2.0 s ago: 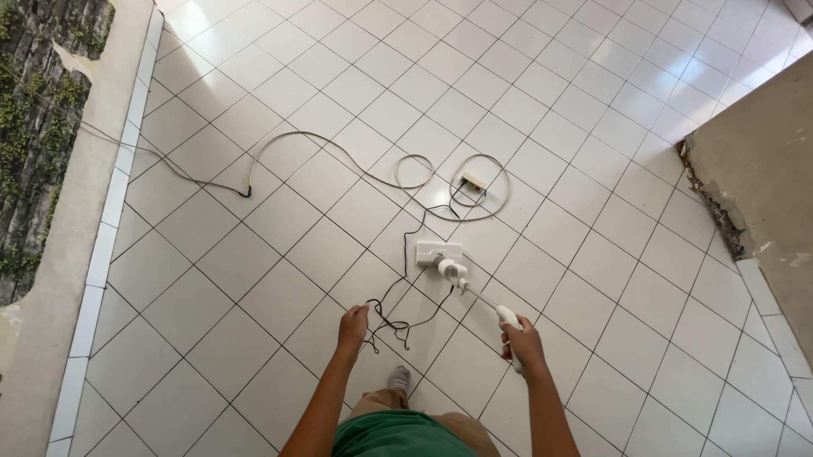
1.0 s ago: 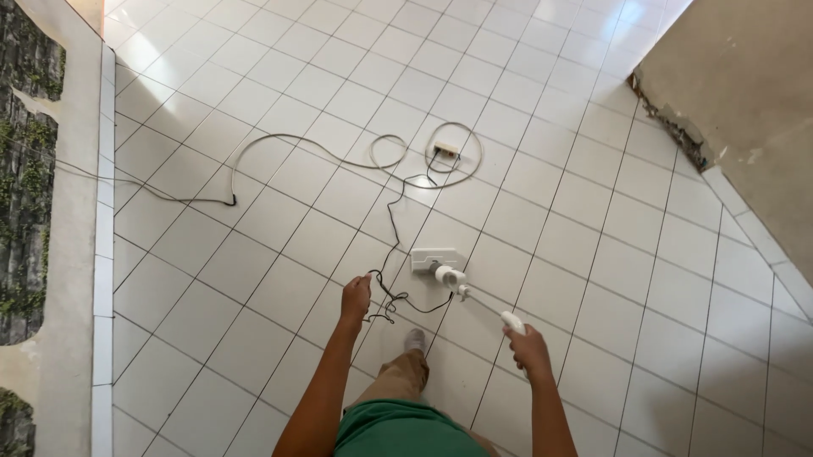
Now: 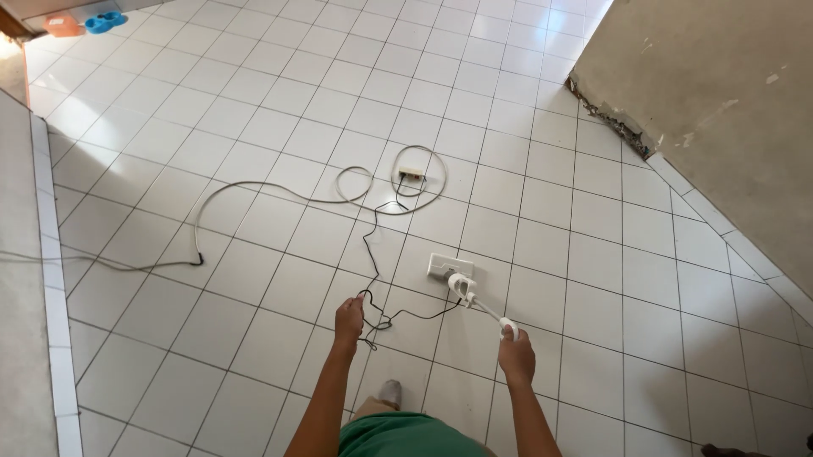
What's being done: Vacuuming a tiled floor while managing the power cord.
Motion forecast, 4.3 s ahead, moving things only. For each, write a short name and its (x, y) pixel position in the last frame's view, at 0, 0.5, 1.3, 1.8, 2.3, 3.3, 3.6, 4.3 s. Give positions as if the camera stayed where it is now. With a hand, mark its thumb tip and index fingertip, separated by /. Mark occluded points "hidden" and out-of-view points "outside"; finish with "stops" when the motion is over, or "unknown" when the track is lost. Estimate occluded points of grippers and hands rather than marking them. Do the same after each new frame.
white stick vacuum cleaner: (466, 293) (470, 227) (473, 137) (480, 97) (483, 68) (513, 15) (494, 6) outside
black power cord: (376, 305) (368, 245) (375, 145) (398, 114) (412, 78) (449, 42) (439, 34) (399, 25)
left hand: (360, 295)/(360, 312) (357, 237)/(354, 253) (364, 143)/(364, 154) (383, 111)/(382, 119) (403, 79)/(404, 87) (444, 41)/(450, 46) (435, 33)/(441, 38) (395, 28)/(402, 30)
right hand: (508, 325)/(511, 334) (504, 259)/(513, 269) (505, 153)/(513, 164) (512, 109)/(520, 120) (509, 90)/(514, 101) (552, 2)/(559, 18) outside/(537, 7) outside

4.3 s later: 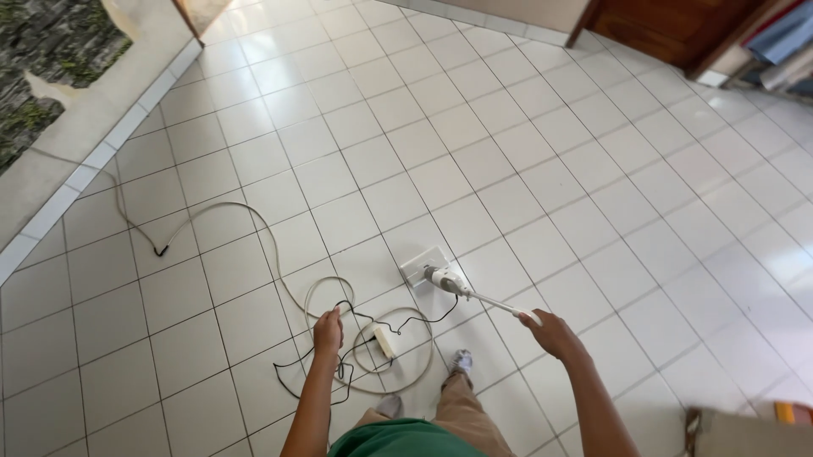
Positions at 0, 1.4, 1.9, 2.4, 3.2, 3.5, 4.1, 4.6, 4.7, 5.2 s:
white stick vacuum cleaner: (460, 288) (469, 160) (471, 152) (470, 139) (466, 133) (473, 146) (464, 133) (470, 134) (470, 136) (470, 124)
black power cord: (346, 307) (373, 202) (375, 183) (376, 180) (378, 166) (378, 167) (386, 173) (384, 165) (383, 164) (393, 157)
left hand: (337, 307)/(338, 322) (368, 206)/(374, 219) (372, 187)/(376, 199) (373, 184)/(378, 196) (376, 171)/(381, 183) (374, 172)/(380, 183) (380, 175)/(383, 185) (378, 168)/(380, 177) (375, 165)/(376, 175) (385, 160)/(384, 170)
right hand: (520, 312)/(530, 328) (519, 168)/(523, 159) (503, 164)/(507, 154) (520, 165)/(516, 144) (514, 169)/(511, 148) (536, 156)/(528, 139) (511, 163)/(512, 146) (519, 159)/(525, 155) (516, 156)/(524, 156) (500, 147)/(507, 146)

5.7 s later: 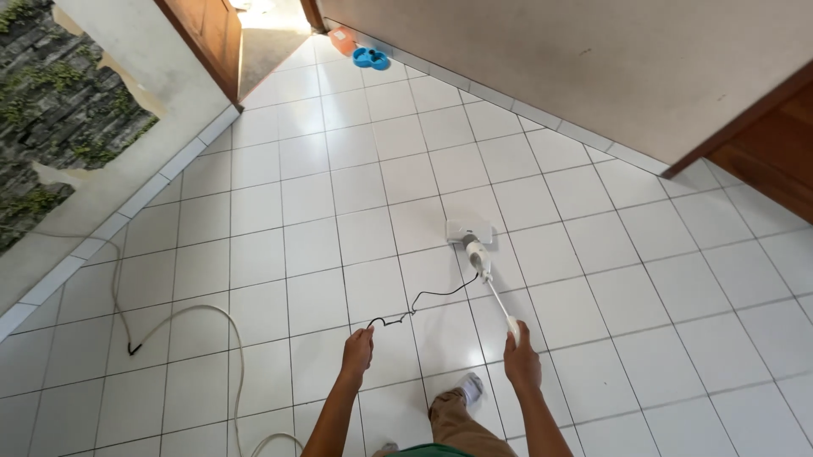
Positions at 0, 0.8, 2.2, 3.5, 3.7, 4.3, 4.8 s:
white stick vacuum cleaner: (484, 268) (504, 243) (550, 234) (577, 162) (583, 159) (609, 136) (631, 172)
black power cord: (385, 322) (413, 239) (448, 193) (487, 120) (499, 112) (519, 103) (534, 106)
left hand: (372, 326)/(368, 343) (404, 234)/(401, 249) (436, 193)/(439, 203) (473, 123)/(480, 129) (485, 113)/(493, 119) (505, 104)/(511, 111) (521, 102)/(525, 109)
right hand: (509, 333)/(519, 320) (562, 283)/(577, 284) (569, 282)/(575, 295) (601, 185)/(603, 202) (607, 181)/(612, 191) (626, 168)/(635, 174) (668, 204)/(681, 212)

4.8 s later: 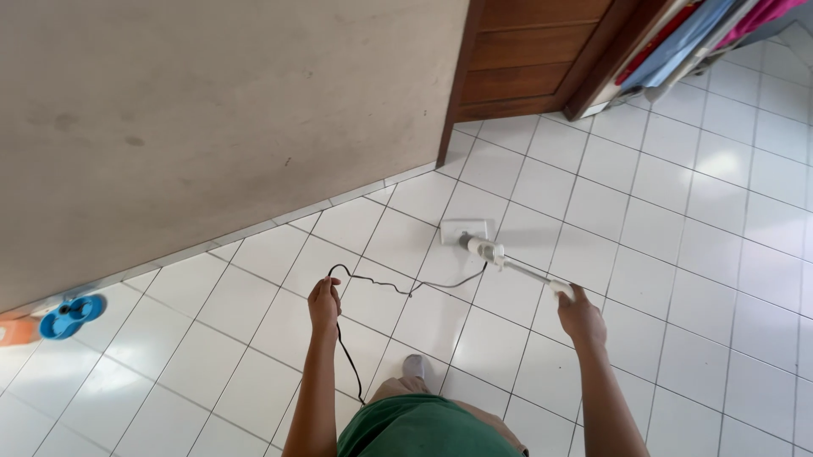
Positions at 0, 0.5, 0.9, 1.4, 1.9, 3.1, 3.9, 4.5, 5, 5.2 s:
white stick vacuum cleaner: (497, 256) (498, 304) (486, 280) (468, 263) (456, 262) (427, 255) (474, 254) (565, 311) (630, 316) (594, 296)
black power cord: (347, 270) (357, 280) (337, 287) (322, 309) (315, 337) (396, 343) outside outside outside outside
left hand: (326, 278)/(339, 285) (338, 286)/(350, 294) (316, 295)/(328, 303) (298, 319)/(311, 325) (294, 353)/(308, 354) (394, 356)/(407, 353) (518, 394)/(530, 387) (545, 455)/(556, 447) (577, 456)/(589, 453) (575, 453)/(586, 450)
right hand: (562, 294)/(574, 285) (569, 338)/(585, 337) (554, 322)/(570, 319) (527, 306)/(537, 300) (532, 279)/(535, 265) (502, 225)/(491, 215) (541, 231)/(535, 223) (633, 297)/(613, 270) (690, 316)/(679, 293) (656, 321)/(647, 291)

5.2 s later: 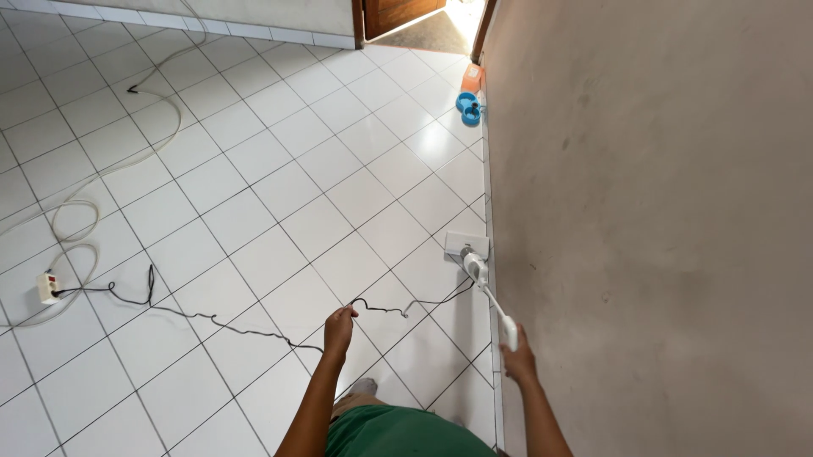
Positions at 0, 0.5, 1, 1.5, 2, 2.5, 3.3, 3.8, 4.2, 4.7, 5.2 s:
white stick vacuum cleaner: (480, 275) (445, 244) (433, 138) (322, 27) (265, 90) (252, 73) (242, 77) (180, 92) (159, 108) (142, 145) (182, 210)
black power cord: (290, 343) (290, 302) (314, 222) (346, 143) (336, 183) (297, 161) (236, 171) (223, 180) (229, 170) (264, 188) (270, 197)
left hand: (350, 306)/(357, 319) (333, 264)/(343, 275) (333, 191)/(345, 199) (338, 117)/(350, 115) (329, 170)/(338, 164) (305, 158)/(313, 152) (246, 168)/(255, 162) (238, 175)/(244, 168) (245, 174)/(248, 167) (304, 188)/(299, 184) (327, 187)/(318, 188)
right hand: (501, 344)/(519, 322) (488, 275)/(491, 251) (480, 129)/(480, 132) outside (291, 49)/(287, 56) (288, 53)/(285, 55) (264, 34)/(264, 38) (221, 56)/(210, 57) (185, 59)/(169, 65) (147, 82)/(131, 93) (144, 154)/(130, 173)

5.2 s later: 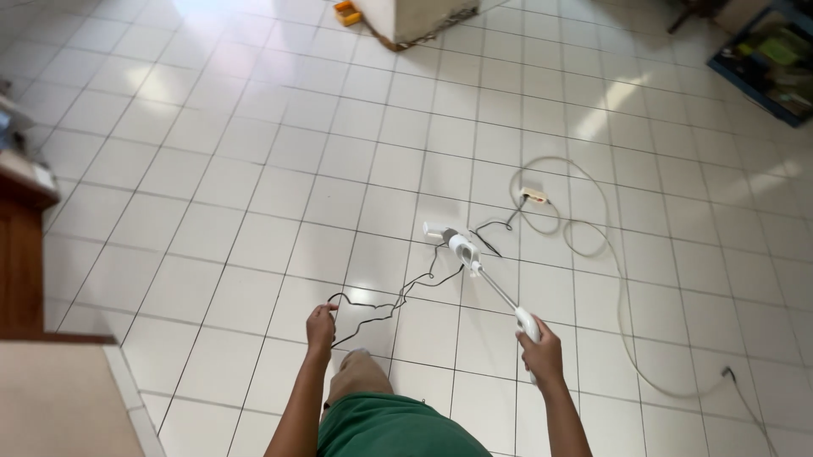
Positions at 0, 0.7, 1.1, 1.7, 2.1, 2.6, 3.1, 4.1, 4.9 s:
white stick vacuum cleaner: (471, 259) (423, 201) (418, 153) (403, 88) (391, 84) (417, 104) (433, 120) (389, 64) (435, 66)
black power cord: (394, 305) (386, 261) (377, 208) (399, 157) (397, 165) (391, 174) (415, 196) (367, 128) (362, 110)
left hand: (326, 303)/(337, 308) (334, 254)/(346, 254) (336, 202)/(347, 204) (346, 177)/(354, 177) (355, 157)/(364, 156) (352, 184)/(362, 182) (360, 202)/(369, 200) (363, 136)/(371, 135) (350, 116)/(359, 117)
right hand: (517, 333)/(528, 313) (468, 211)/(476, 212) (467, 164)/(472, 167) (450, 91)/(454, 94) (439, 84)/(442, 85) (473, 91)/(478, 94) (478, 104)/(473, 106) (436, 74)/(431, 70) (482, 50)/(485, 46)

